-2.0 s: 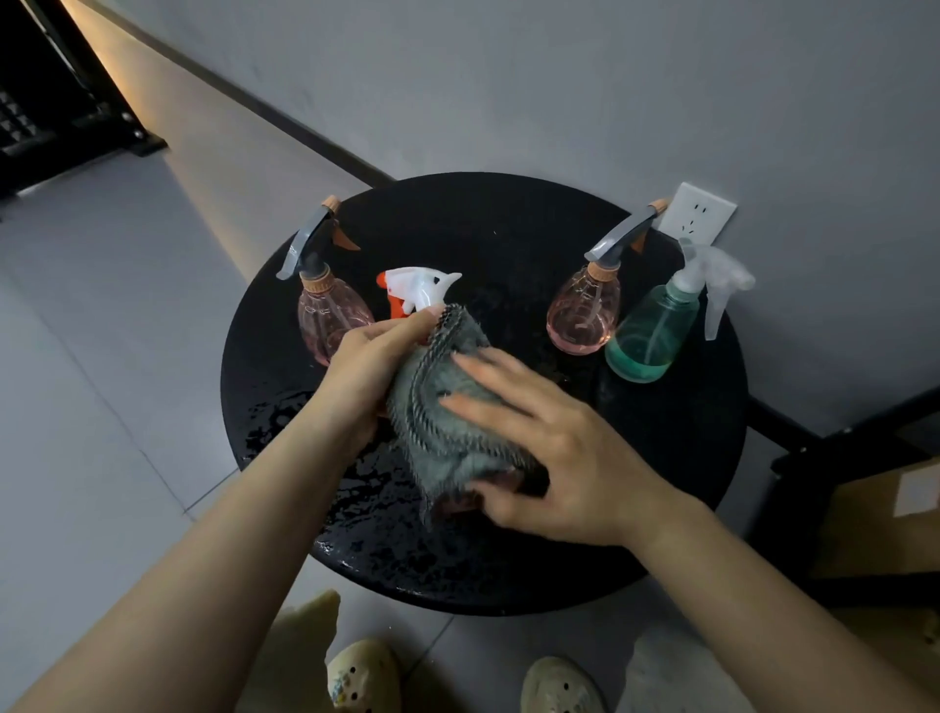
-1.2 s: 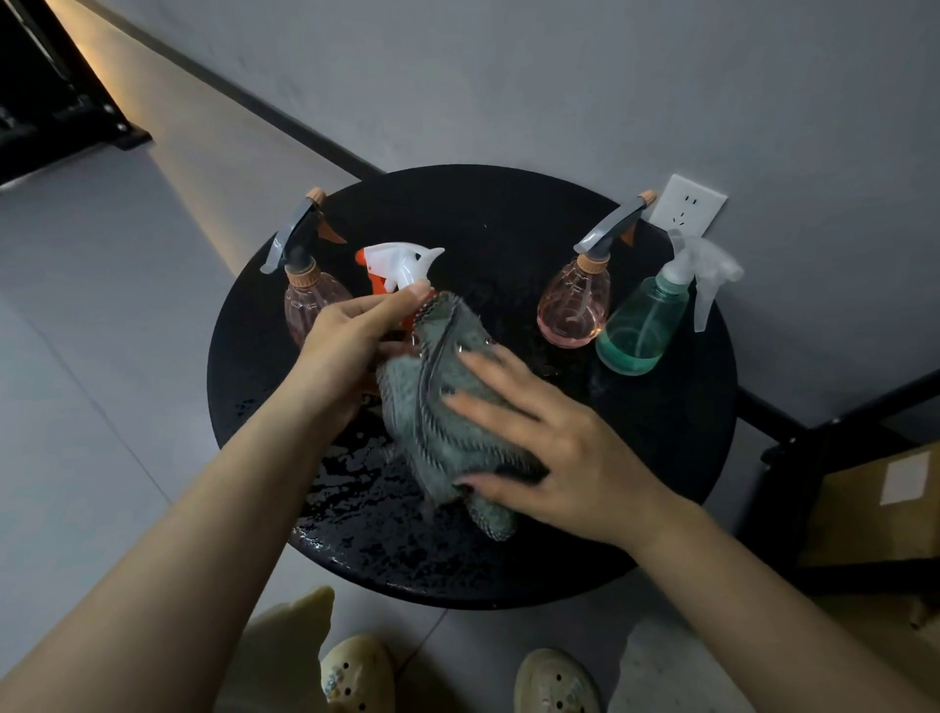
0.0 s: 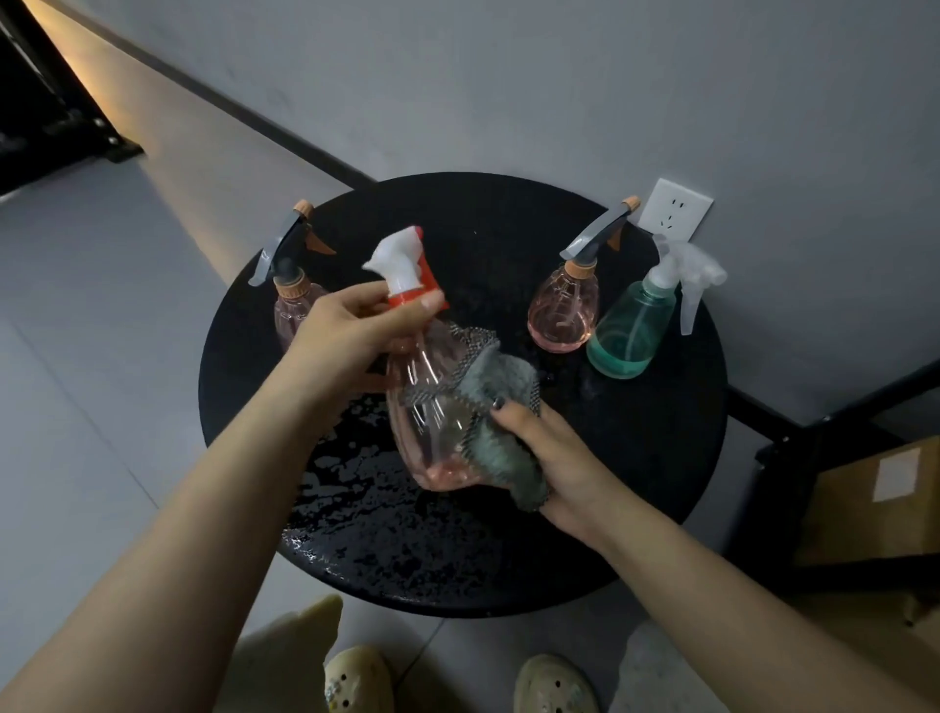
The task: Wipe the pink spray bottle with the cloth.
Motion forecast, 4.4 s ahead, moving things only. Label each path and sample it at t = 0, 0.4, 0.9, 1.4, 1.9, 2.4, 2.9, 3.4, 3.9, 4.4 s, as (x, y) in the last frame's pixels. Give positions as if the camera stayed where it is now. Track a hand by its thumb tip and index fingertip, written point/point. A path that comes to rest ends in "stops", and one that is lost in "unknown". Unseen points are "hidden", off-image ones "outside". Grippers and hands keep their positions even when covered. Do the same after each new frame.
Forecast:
gray-green cloth: (499, 412) (512, 428) (545, 418) (547, 411) (509, 416) (476, 415) (496, 371) (400, 353) (394, 412) (392, 467)
pink spray bottle with white and red trigger: (430, 390) (474, 352) (505, 311) (509, 300) (490, 299) stops
pink spray bottle with gray trigger: (297, 306) (297, 306) (297, 306) (297, 306) (297, 306) (312, 318) (378, 349) (414, 401) (407, 391) (390, 382)
left hand: (438, 293)/(439, 302) (474, 290)/(465, 270) (514, 269)/(499, 246) (523, 265)/(510, 245) (336, 310)/(319, 327) (316, 287)/(291, 270) (372, 276)/(364, 271) (415, 313)/(416, 321) (421, 313)/(426, 331) (402, 310)/(404, 331)
right hand: (473, 404)/(457, 390) (530, 376)/(472, 386) (555, 380)/(530, 389) (559, 375)/(536, 384) (518, 377)/(494, 386) (471, 379)/(455, 390) (497, 345)/(484, 326) (418, 395)/(388, 341) (432, 459)/(391, 400) (439, 522)/(390, 488)

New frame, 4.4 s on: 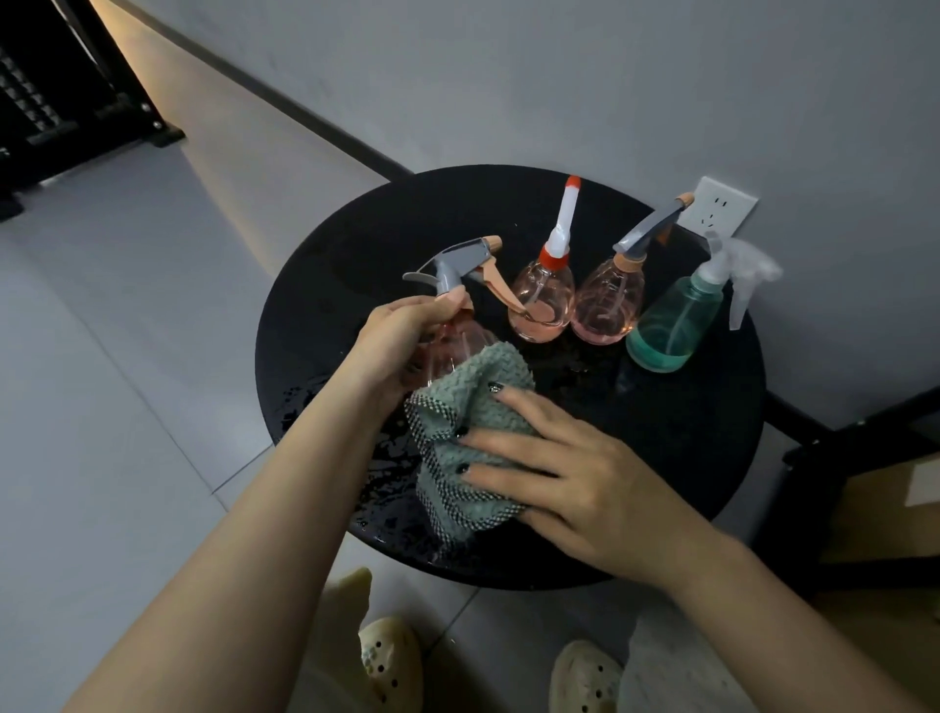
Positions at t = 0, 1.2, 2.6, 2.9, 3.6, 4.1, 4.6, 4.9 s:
gray-green cloth: (463, 438) (483, 386) (484, 389) (490, 436) (490, 432) (480, 421) (483, 396) (515, 424)
pink spray bottle with gray trigger: (458, 360) (490, 414) (486, 400) (464, 368) (458, 368) (481, 387) (492, 403) (472, 363)
left hand: (469, 293)/(469, 313) (489, 322)/(497, 332) (490, 311)/(495, 325) (464, 284)/(472, 310) (461, 282)/(469, 302) (487, 311)/(492, 327) (503, 315)/(505, 334) (462, 273)/(475, 292)
right hand: (506, 491)/(461, 457) (513, 411)/(483, 358) (525, 421)/(497, 360) (538, 469)/(502, 418) (534, 467)/(501, 416) (514, 474)/(476, 430) (508, 431)/(477, 379) (555, 472)/(514, 412)

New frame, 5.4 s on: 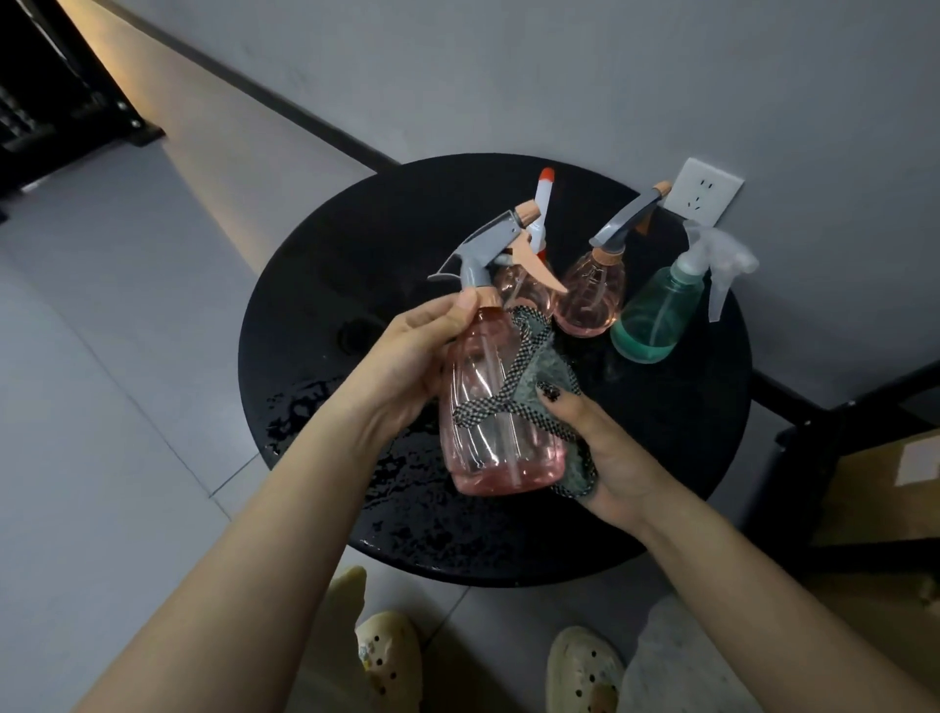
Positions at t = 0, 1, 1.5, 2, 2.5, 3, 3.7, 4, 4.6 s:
gray-green cloth: (546, 390) (469, 403) (464, 457) (461, 420) (482, 385) (458, 426) (540, 425) (557, 381) (485, 387)
pink spray bottle with gray trigger: (496, 390) (463, 397) (460, 377) (458, 401) (477, 434) (457, 392) (486, 381) (514, 348) (469, 382)
left hand: (488, 296)/(511, 307) (460, 318)/(481, 325) (454, 320)/(484, 323) (461, 312)/(485, 322) (479, 335)/(500, 346) (454, 313)/(484, 318) (469, 273)/(507, 290) (461, 304)/(468, 282) (482, 292)/(484, 321)
right hand: (535, 401)/(491, 376) (500, 441)/(460, 380) (497, 521)/(444, 464) (487, 477)/(451, 410) (505, 400)/(504, 323) (487, 475)/(450, 411) (540, 414)/(467, 399) (520, 400)/(527, 349) (496, 421)/(479, 348)

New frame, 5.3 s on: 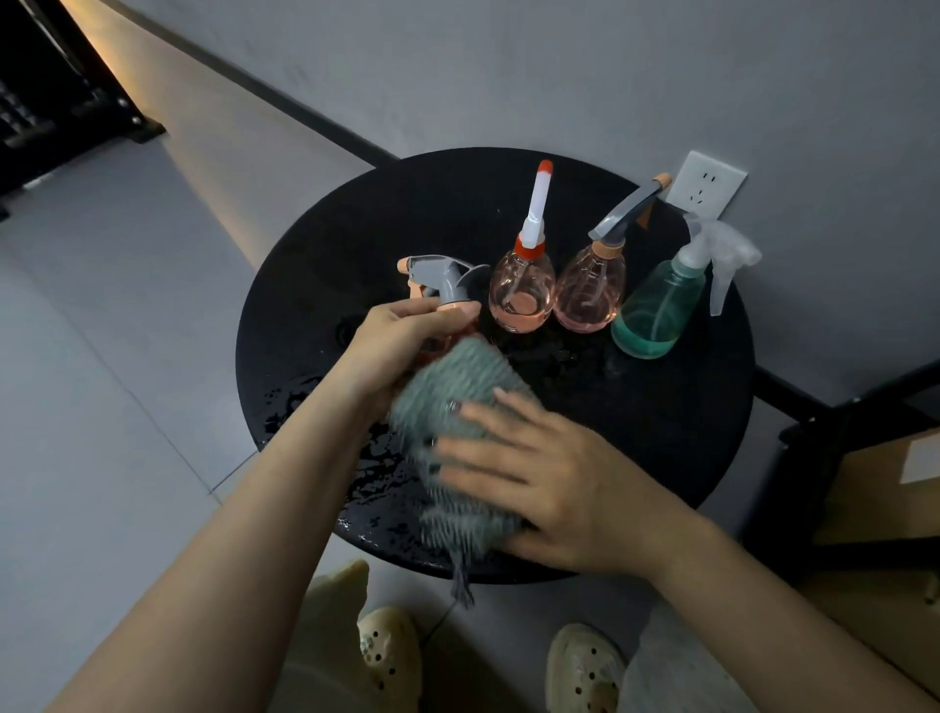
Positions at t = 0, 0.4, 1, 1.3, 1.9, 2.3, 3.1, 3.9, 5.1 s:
gray-green cloth: (458, 441) (462, 412) (478, 390) (462, 422) (466, 397) (505, 403) (517, 378) (507, 399) (470, 449)
pink spray bottle with gray trigger: (455, 375) (462, 397) (468, 419) (442, 397) (445, 397) (449, 382) (467, 387) (464, 379) (413, 339)
left hand: (479, 312)/(482, 318) (484, 318)/(488, 327) (490, 319)/(496, 335) (469, 304)/(474, 322) (481, 298)/(480, 321) (460, 283)/(475, 305) (477, 285)/(494, 312) (485, 290)/(486, 288) (403, 253)/(398, 232)
right hand: (475, 520)/(437, 455) (475, 458)/(438, 390) (511, 421)/(468, 359) (496, 475)/(450, 421) (486, 447)/(459, 375) (491, 419)/(483, 341) (498, 379)/(479, 359) (484, 417)/(485, 352) (475, 398)/(439, 416)

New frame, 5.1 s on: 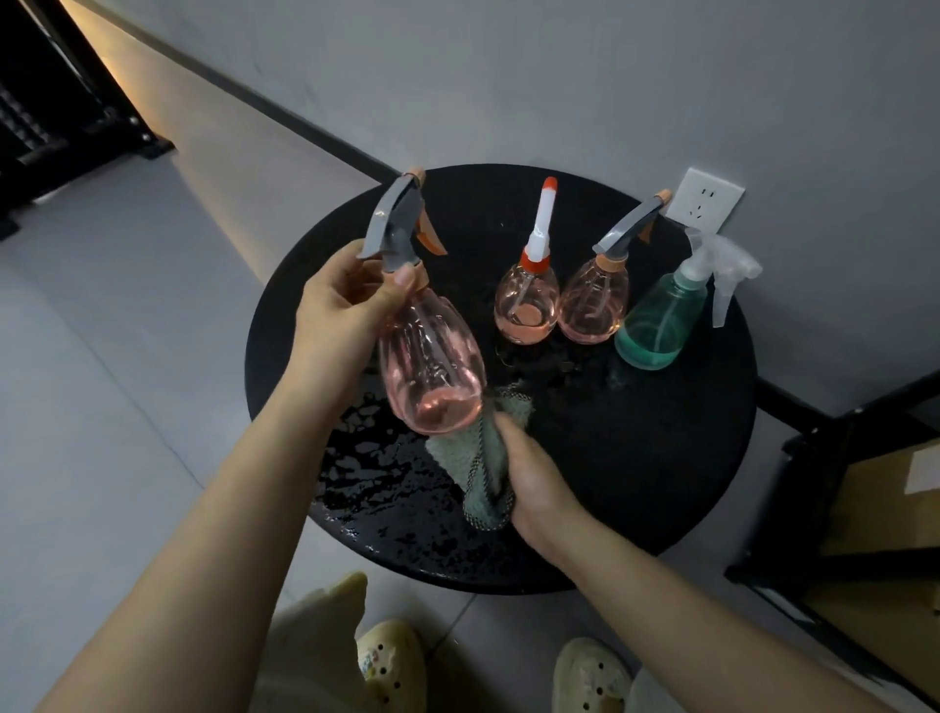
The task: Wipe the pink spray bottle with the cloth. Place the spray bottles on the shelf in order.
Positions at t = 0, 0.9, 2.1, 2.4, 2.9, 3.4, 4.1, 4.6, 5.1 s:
gray-green cloth: (480, 459) (384, 463) stops
pink spray bottle with gray trigger: (427, 350) (399, 382) outside outside outside outside outside outside outside
left hand: (419, 267)/(413, 247) (401, 316)/(394, 290) outside outside outside outside outside outside outside/(931, 422)
right hand: (485, 408)/(449, 426) (440, 426)/(464, 372) outside outside outside outside outside outside outside

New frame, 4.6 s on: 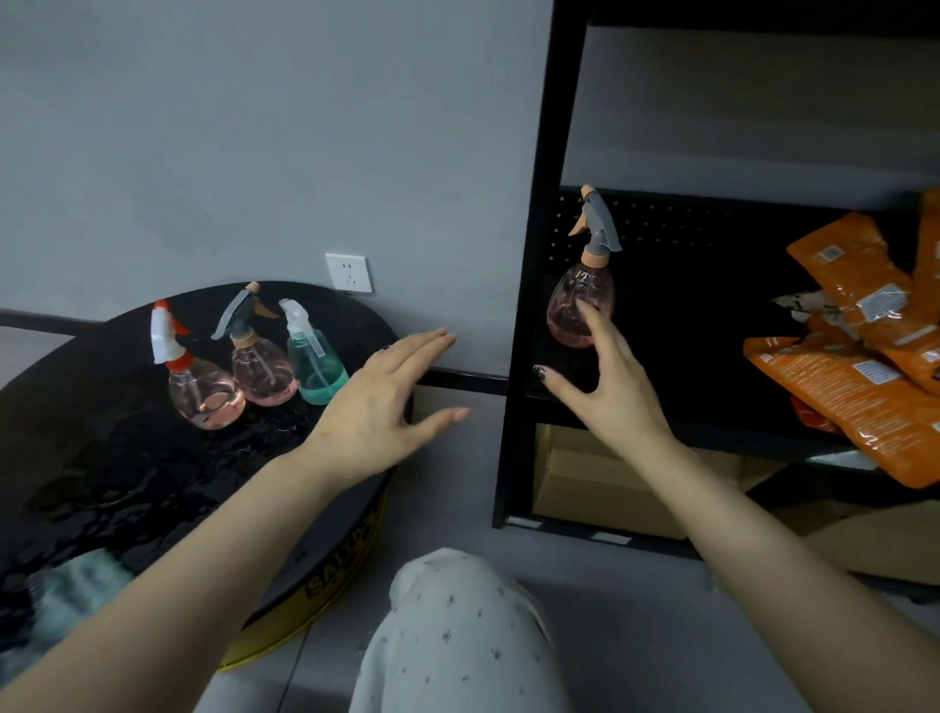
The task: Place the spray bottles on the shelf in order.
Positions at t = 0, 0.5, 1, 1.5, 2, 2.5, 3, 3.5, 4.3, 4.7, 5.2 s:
green spray bottle: (316, 363) (316, 363) (316, 363) (316, 363) (314, 362) (325, 366) (402, 379) (590, 395) (682, 314) (663, 310) (663, 310)
left hand: (469, 409)/(454, 330) (329, 454)/(309, 370) (237, 446)/(229, 381) (266, 396)/(246, 346) (284, 380)/(263, 337) (297, 399)/(280, 348) (371, 409)/(356, 334) (555, 439)/(537, 342) (666, 364)/(650, 293) (655, 356)/(643, 288) (647, 358)/(635, 292)
right hand: (539, 370)/(579, 295) (397, 434)/(415, 355) (306, 422)/(329, 365) (299, 381)/(331, 340) (295, 374)/(325, 340) (302, 378)/(336, 343) (369, 394)/(414, 347) (559, 412)/(610, 345) (657, 315)/(692, 299) (638, 309)/(678, 298) (638, 312)/(682, 295)

